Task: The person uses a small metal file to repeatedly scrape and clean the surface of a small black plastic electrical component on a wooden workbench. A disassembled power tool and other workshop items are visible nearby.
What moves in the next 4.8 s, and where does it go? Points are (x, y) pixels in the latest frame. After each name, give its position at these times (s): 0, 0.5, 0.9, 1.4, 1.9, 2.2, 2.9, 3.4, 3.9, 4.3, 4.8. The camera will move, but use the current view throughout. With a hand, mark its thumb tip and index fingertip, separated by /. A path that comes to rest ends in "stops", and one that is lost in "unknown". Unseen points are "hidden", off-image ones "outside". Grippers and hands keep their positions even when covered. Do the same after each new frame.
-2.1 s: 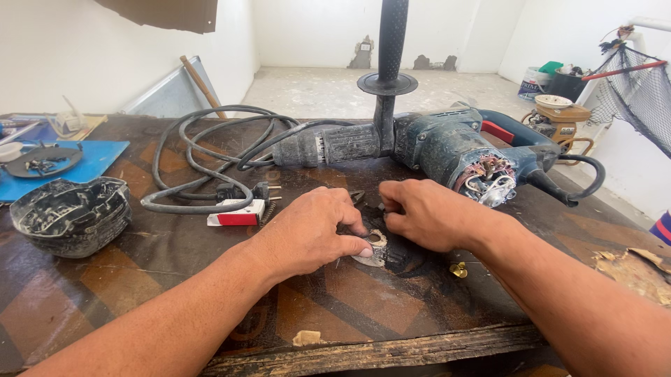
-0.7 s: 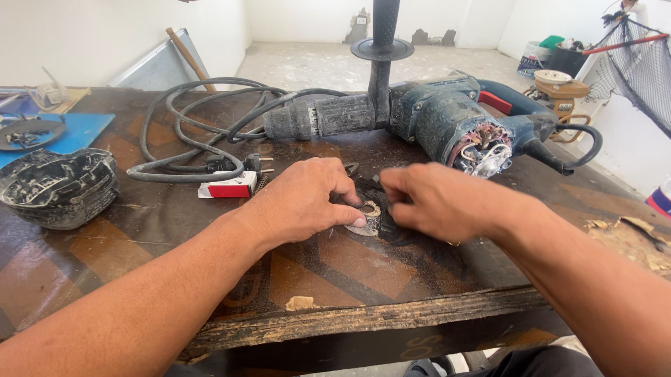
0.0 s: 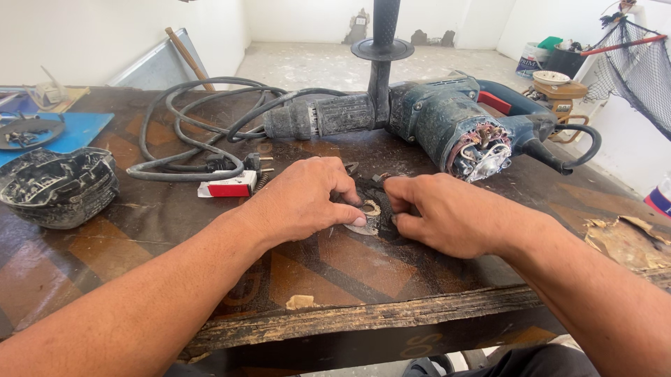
small black carbon brush with wire lead: (382, 183) (379, 183) (373, 181) (378, 181) (379, 182) (378, 182) (375, 182) (376, 181) (402, 159) (393, 186) (390, 202)
right hand: (400, 225)/(413, 215) (399, 211)/(412, 204) (381, 191)/(390, 185) (395, 208)/(406, 200) (399, 223)/(413, 213) (372, 191)/(379, 182) (376, 192)/(384, 182) (381, 192)/(388, 186) (408, 150)/(417, 160) (395, 184)/(409, 195) (397, 212)/(395, 199)

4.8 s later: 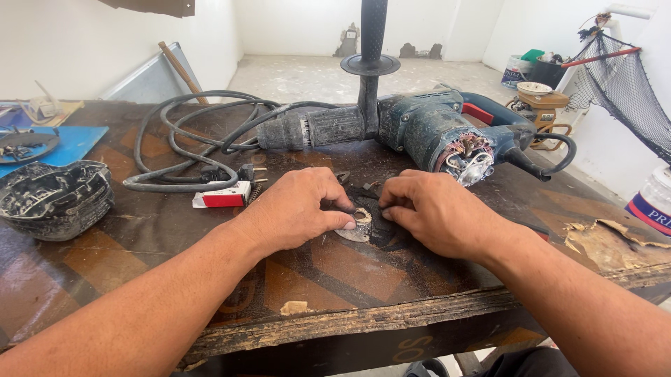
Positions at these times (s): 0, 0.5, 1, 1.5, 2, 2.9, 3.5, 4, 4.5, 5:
small black carbon brush with wire lead: (382, 207) (369, 188) (368, 187) hidden hidden hidden hidden hidden hidden hidden
left hand: (351, 226)/(344, 212) (352, 227)/(345, 214) (352, 226)/(347, 214) (352, 226)/(345, 216) (353, 224)/(346, 211) (353, 224)/(355, 211) (355, 233)/(358, 218) stops
right hand: (388, 217)/(386, 204) (379, 199)/(383, 194) (379, 200)/(381, 194) (375, 198)/(377, 192) (379, 209)/(382, 203) (378, 199)/(380, 194) (375, 198)/(377, 194) (372, 198)/(375, 193) (371, 200)/(376, 196) (381, 205)/(387, 201)

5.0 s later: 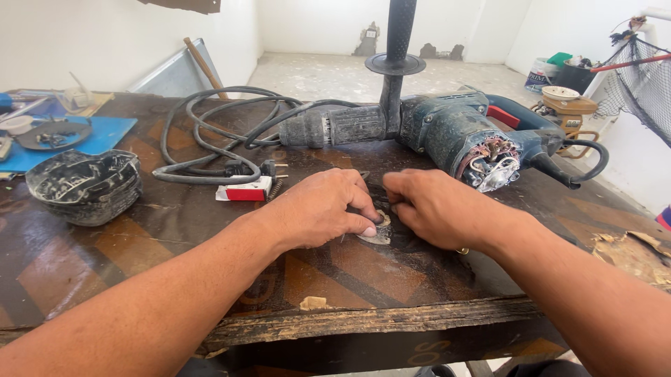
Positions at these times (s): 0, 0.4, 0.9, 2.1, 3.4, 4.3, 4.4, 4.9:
right hand: (398, 207)/(404, 203) (411, 231)/(411, 224) (405, 221)/(410, 215) (405, 228)/(410, 222) (393, 207)/(402, 200) (402, 234)/(407, 223) (401, 229)/(404, 218) (404, 236)/(408, 224)

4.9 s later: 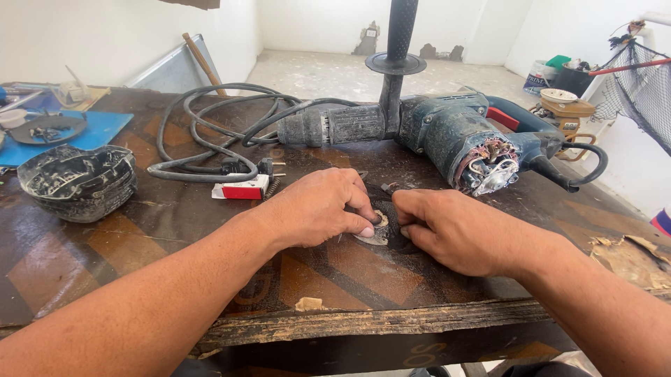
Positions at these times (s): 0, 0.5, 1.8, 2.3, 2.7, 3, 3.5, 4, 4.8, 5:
small black carbon brush with wire lead: (389, 190) (390, 187) (386, 189) (388, 187) (392, 186) (392, 186) (392, 186) (391, 186) (391, 186) (407, 174)
left hand: (369, 235)/(370, 221) (369, 232)/(372, 219) (373, 235)/(376, 221) (371, 234)/(374, 220) (370, 233)/(372, 219) (373, 233)/(376, 220) (376, 234)/(378, 222) (374, 235)/(376, 220) (372, 230)/(375, 219) (376, 195)/(378, 182)
right hand: (407, 234)/(411, 223) (412, 231)/(415, 220) (394, 202)/(401, 194) (400, 209)/(406, 201) (407, 231)/(417, 220) (390, 199)/(397, 192) (389, 198)/(396, 191) (406, 216)/(409, 208) (394, 194)/(404, 189) (410, 173)/(413, 181)

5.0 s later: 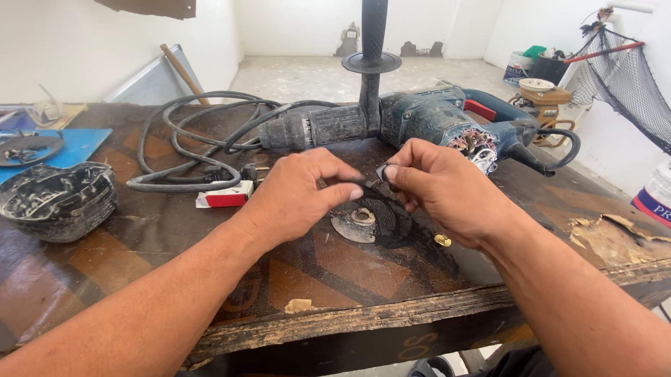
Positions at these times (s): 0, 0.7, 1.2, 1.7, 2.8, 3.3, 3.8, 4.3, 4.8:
small black carbon brush with wire lead: (384, 172) (383, 171) (382, 174) (381, 174) (382, 197) (367, 179) stops
left hand: (354, 194)/(357, 181) (370, 179)/(382, 168) (369, 176)/(382, 167) (369, 189)/(379, 159) (354, 224)/(347, 203) (352, 225)/(344, 207) stops
right hand: (387, 170)/(390, 178) (401, 170)/(390, 182) (399, 170)/(385, 184) (395, 169)/(390, 177) (383, 206)/(387, 198) (382, 201)/(384, 196) (380, 205)/(384, 198) (374, 200)/(381, 195) (369, 197)/(375, 193)

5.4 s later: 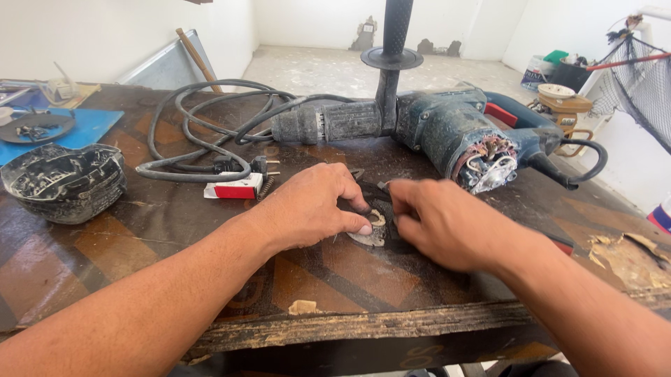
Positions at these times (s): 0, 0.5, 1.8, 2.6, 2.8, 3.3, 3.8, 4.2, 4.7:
right hand: (400, 223)/(410, 218) (403, 215)/(408, 208) (403, 225)/(411, 217) (390, 201)/(395, 194) (407, 242)/(417, 230) (402, 237)/(410, 227) (395, 218)/(406, 210) (383, 198)/(390, 191) (386, 201)/(393, 194)

